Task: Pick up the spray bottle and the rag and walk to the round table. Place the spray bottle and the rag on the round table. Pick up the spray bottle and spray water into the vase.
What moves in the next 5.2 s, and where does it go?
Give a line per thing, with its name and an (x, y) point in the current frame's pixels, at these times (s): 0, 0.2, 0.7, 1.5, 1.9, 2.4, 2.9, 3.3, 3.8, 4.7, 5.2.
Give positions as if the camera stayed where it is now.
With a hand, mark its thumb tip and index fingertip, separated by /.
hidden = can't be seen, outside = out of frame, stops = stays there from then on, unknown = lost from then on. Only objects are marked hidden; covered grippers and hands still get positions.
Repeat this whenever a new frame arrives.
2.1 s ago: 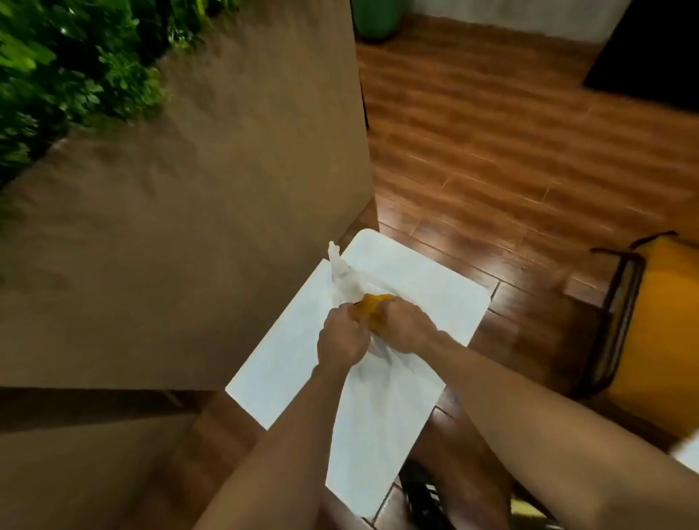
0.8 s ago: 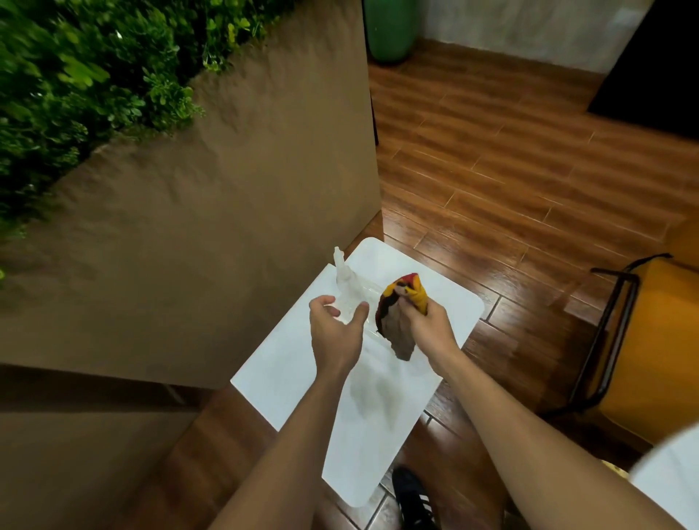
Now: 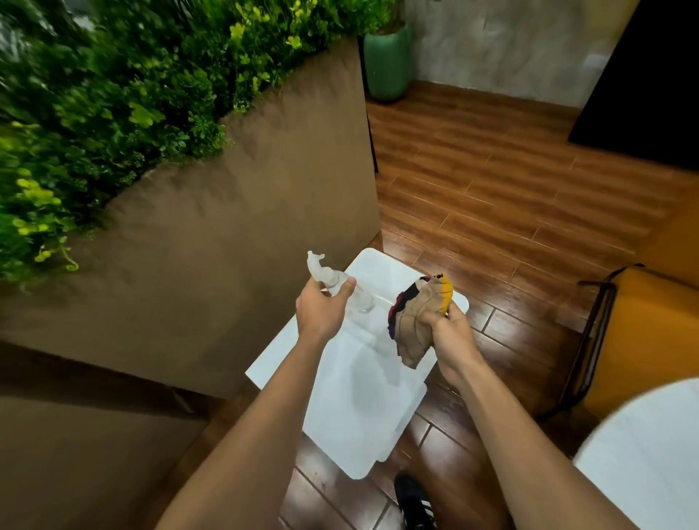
clear plastic spray bottle: (343, 285) (348, 321) outside outside outside outside outside outside outside outside outside
multicolored rag: (417, 317) (442, 384) outside hidden hidden hidden hidden hidden hidden hidden hidden
left hand: (352, 278)/(337, 282) (364, 321)/(327, 294) outside unknown
right hand: (423, 320)/(416, 302) (442, 367)/(435, 345) outside unknown

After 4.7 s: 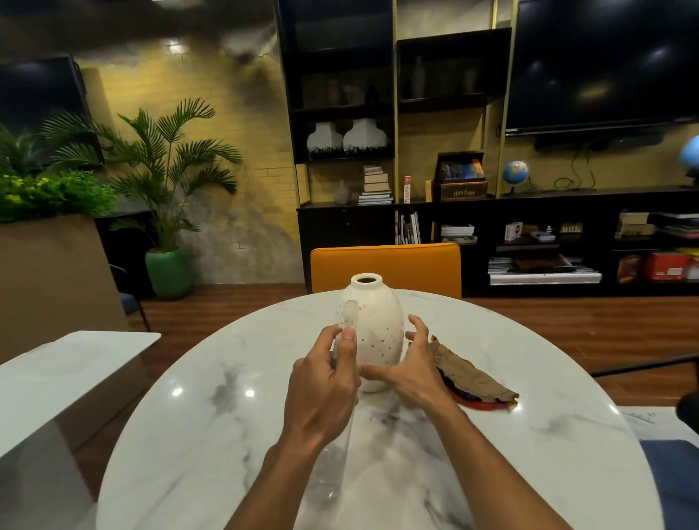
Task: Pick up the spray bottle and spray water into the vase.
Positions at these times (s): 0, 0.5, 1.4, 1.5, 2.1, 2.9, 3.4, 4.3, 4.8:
clear plastic spray bottle: (339, 404) (338, 403) (337, 407) (338, 405) (338, 407) (323, 404) (327, 408) (320, 420) (316, 422)
left hand: (352, 332)/(355, 333) (350, 334)/(353, 336) (350, 337)/(351, 338) (354, 336)/(352, 329) (358, 338)/(352, 323) (347, 344)/(345, 344) (352, 345)/(350, 346) (346, 351)/(348, 333) (347, 353)/(349, 350)
right hand: (356, 366)/(408, 313) (342, 354)/(397, 312) (341, 351)/(402, 315) (341, 354)/(399, 314) (340, 349)/(399, 320) (345, 363)/(390, 316) (334, 352)/(389, 324) (355, 279)/(353, 275) (354, 284)/(357, 282)

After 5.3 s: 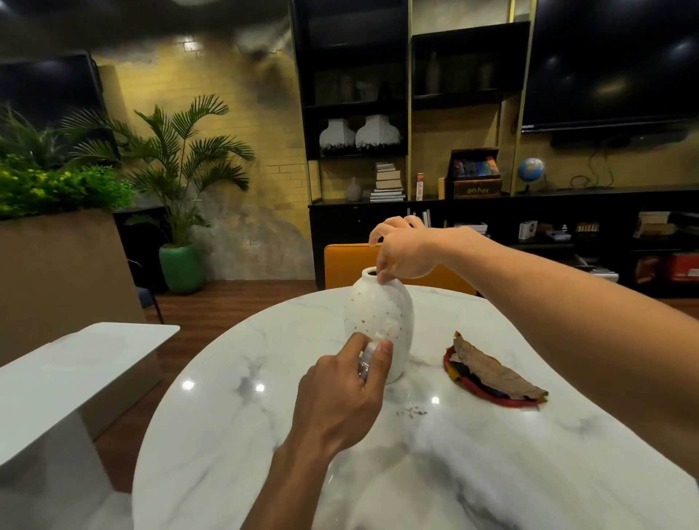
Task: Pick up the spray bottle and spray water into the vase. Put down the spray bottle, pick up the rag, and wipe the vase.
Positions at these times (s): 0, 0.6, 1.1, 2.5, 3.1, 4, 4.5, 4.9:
clear plastic spray bottle: (353, 413) (357, 412) (342, 414) (237, 389) (211, 397) stops
multicolored rag: (491, 375) (491, 375) (491, 375) (491, 375) (491, 375) (491, 375) (504, 378) (517, 388)
left hand: (389, 349)/(381, 340) (389, 349)/(379, 327) (359, 330)/(364, 342) (227, 336)/(220, 314) (206, 357)/(190, 324) (462, 400)/(462, 372) (490, 397)/(498, 370) (510, 387)/(506, 361)
right hand: (374, 278)/(379, 274) (372, 276)/(385, 267) (379, 277)/(380, 272) (267, 409)/(266, 380) (230, 431)/(236, 403) (501, 377)/(504, 364) (519, 383)/(528, 394) (532, 364)/(525, 365)

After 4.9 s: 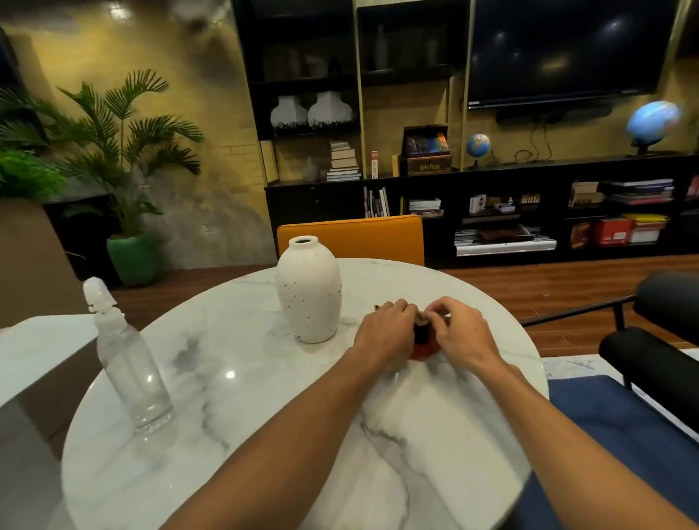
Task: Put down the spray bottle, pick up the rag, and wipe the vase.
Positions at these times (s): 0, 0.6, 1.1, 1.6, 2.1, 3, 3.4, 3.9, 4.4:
multicolored rag: (422, 334) (319, 291) (246, 328) (246, 323) (279, 295) (315, 302) (327, 299) (338, 291) (338, 289)
white ceramic vase: (309, 290) (309, 290) (306, 291) (313, 294) (323, 306) (327, 310) stops
left hand: (416, 334)/(414, 313) (324, 304)/(313, 278) (227, 310)/(245, 310) (224, 303)/(237, 305) (263, 292)/(260, 272) (301, 320)/(310, 288) (313, 320)/(322, 287) (328, 310)/(338, 276) (326, 307)/(335, 275)
right hand: (431, 313)/(427, 314) (330, 258)/(322, 267) (297, 247)/(301, 243) (303, 246)/(307, 251) (318, 251)/(313, 258) (328, 249)/(316, 253) (358, 220)/(313, 252) (368, 226)/(317, 249) (369, 231)/(322, 244)

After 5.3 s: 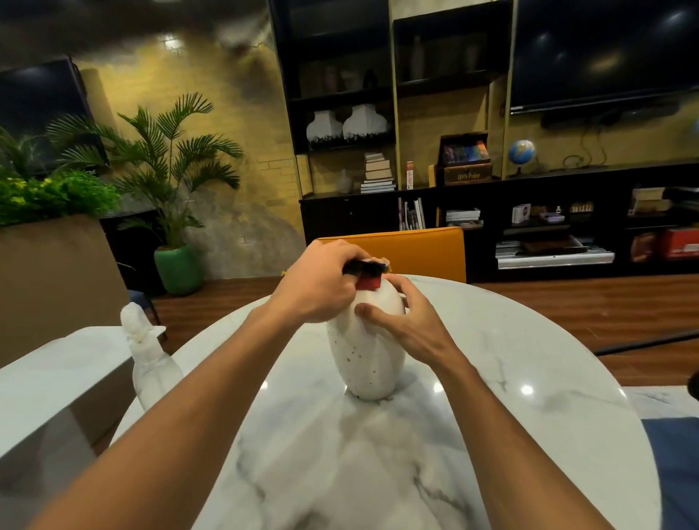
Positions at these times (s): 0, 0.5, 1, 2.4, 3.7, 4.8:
multicolored rag: (366, 272) (369, 274) (369, 278) (337, 360) (381, 405) (390, 405)
left hand: (358, 270)/(371, 257) (358, 271)/(378, 254) (357, 274)/(379, 256) (338, 369)/(337, 349) (373, 406)/(389, 390) (380, 407)/(395, 385)
right hand: (359, 302)/(377, 274) (359, 301)/(377, 273) (359, 299)/(376, 274) (367, 302)/(376, 274) (367, 301)/(377, 274) (398, 276)/(378, 275)

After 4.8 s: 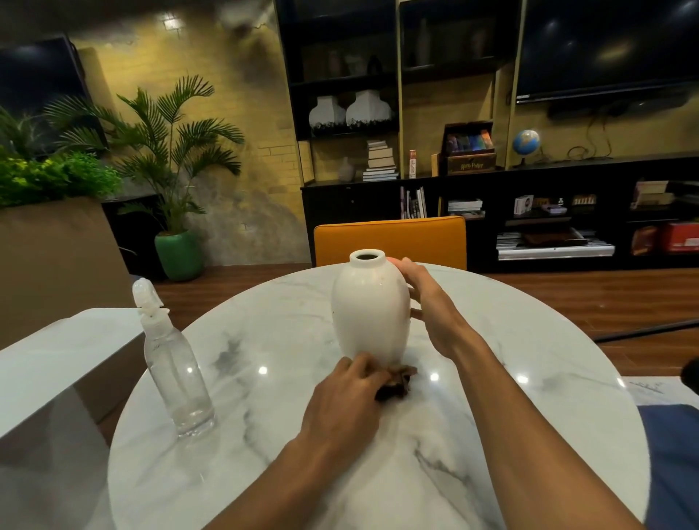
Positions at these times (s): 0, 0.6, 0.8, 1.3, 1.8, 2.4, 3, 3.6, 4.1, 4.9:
multicolored rag: (393, 382) (397, 375) (404, 327) (402, 300) (411, 367) (410, 360) (336, 346) (329, 347) (340, 368) (326, 323)
left hand: (384, 385)/(398, 364) (389, 399)/(391, 386) (398, 347)/(397, 321) (403, 307)/(406, 271) (403, 384)/(412, 362) (398, 370)/(411, 354) (335, 331)/(335, 320) (326, 313)/(325, 319) (340, 339)/(340, 360) (322, 291)/(326, 294)
right hand: (404, 259)/(383, 258) (423, 256)/(385, 258) (428, 254)/(385, 259) (433, 258)/(388, 262) (437, 252)/(386, 262) (437, 252)/(386, 262) (425, 250)/(386, 263) (420, 251)/(386, 261) stops

